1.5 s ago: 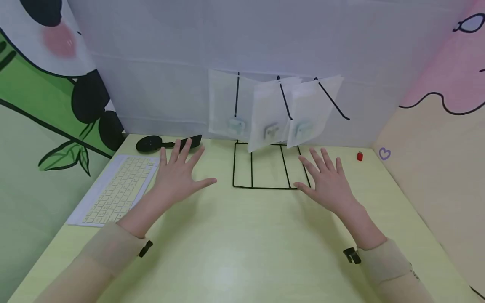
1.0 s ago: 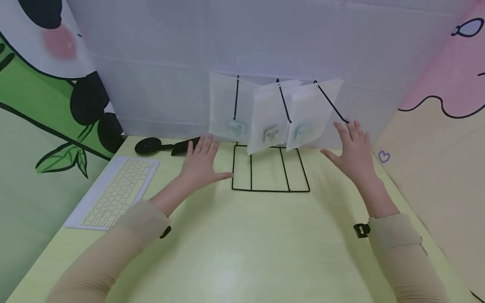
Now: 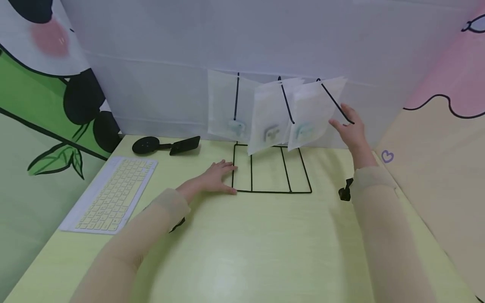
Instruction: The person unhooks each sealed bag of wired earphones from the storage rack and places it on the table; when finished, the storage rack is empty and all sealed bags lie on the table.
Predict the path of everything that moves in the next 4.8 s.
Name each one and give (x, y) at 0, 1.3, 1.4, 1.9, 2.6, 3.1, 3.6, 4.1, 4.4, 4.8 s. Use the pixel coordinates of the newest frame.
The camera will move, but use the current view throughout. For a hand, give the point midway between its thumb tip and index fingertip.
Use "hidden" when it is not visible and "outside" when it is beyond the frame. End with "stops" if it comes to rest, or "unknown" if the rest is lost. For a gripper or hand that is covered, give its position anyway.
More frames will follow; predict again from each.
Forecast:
sealed bag with teal earphones: (314, 113) (313, 113) (315, 113) (324, 117) (329, 123) (334, 132) (342, 142) (354, 154) (364, 161) (378, 171)
right hand: (328, 111) (326, 121) (327, 121) (337, 121) (341, 123) (347, 130) (357, 138) (372, 150) (383, 157) (403, 164)

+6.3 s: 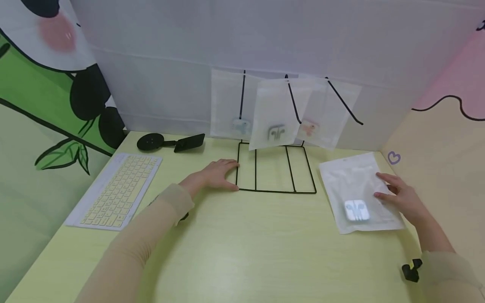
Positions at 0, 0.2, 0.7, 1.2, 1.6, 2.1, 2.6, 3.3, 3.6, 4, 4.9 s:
sealed bag with teal earphones: (359, 192) (354, 193) (348, 189) (348, 184) (347, 184) stops
sealed bag with pink earphones: (328, 114) (328, 114) (328, 114) (328, 114) (328, 114) (328, 114) (328, 114) (330, 116) (334, 116) (340, 119) (353, 123)
right hand: (368, 183) (362, 184) (353, 185) (352, 180) (353, 177) (346, 146) (330, 125) (328, 117) (334, 118) (343, 117) (362, 116)

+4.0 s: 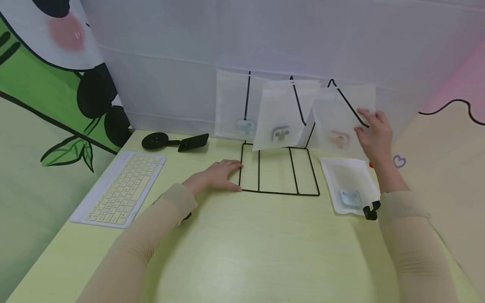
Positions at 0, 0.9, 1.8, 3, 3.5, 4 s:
sealed bag with pink earphones: (345, 121) (359, 125) (372, 136) (397, 156) hidden hidden
right hand: (349, 119) (368, 118) (386, 127) (413, 140) unknown

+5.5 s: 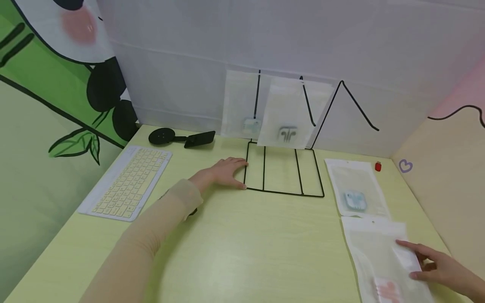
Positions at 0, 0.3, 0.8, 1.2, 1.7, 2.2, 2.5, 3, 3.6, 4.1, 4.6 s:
right hand: (394, 255) (391, 260) (394, 247) (373, 208) (338, 181) (318, 172) (311, 163) (302, 147) (302, 139) (306, 135) (305, 130)

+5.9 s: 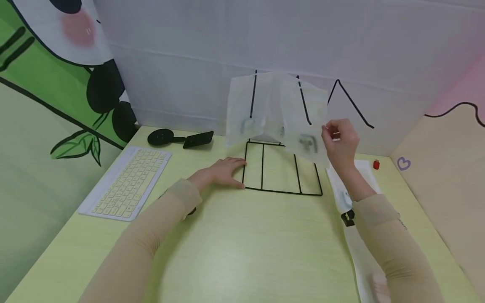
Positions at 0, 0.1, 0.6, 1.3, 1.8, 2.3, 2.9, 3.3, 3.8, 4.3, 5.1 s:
sealed bag with black earphones: (305, 120) (306, 121) (310, 126) (314, 135) (318, 141) (320, 142) (327, 146) (333, 150) (340, 156) (357, 183) (355, 225)
right hand: (319, 126) (320, 126) (330, 128) (334, 131) (339, 133) (336, 138) (341, 146) (347, 149) (358, 157) (381, 183) (373, 216)

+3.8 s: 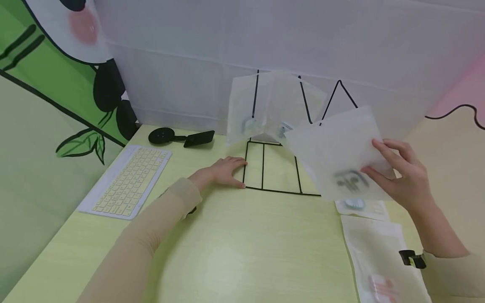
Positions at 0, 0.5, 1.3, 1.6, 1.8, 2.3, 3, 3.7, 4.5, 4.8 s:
sealed bag with black earphones: (341, 156) (358, 183) (355, 225) (342, 239) (338, 243) (329, 248) (320, 254) (313, 248) stops
right hand: (359, 157) (382, 183) (373, 216) (356, 225) (350, 229) (340, 234) (327, 241) (321, 240) (325, 169) (321, 146)

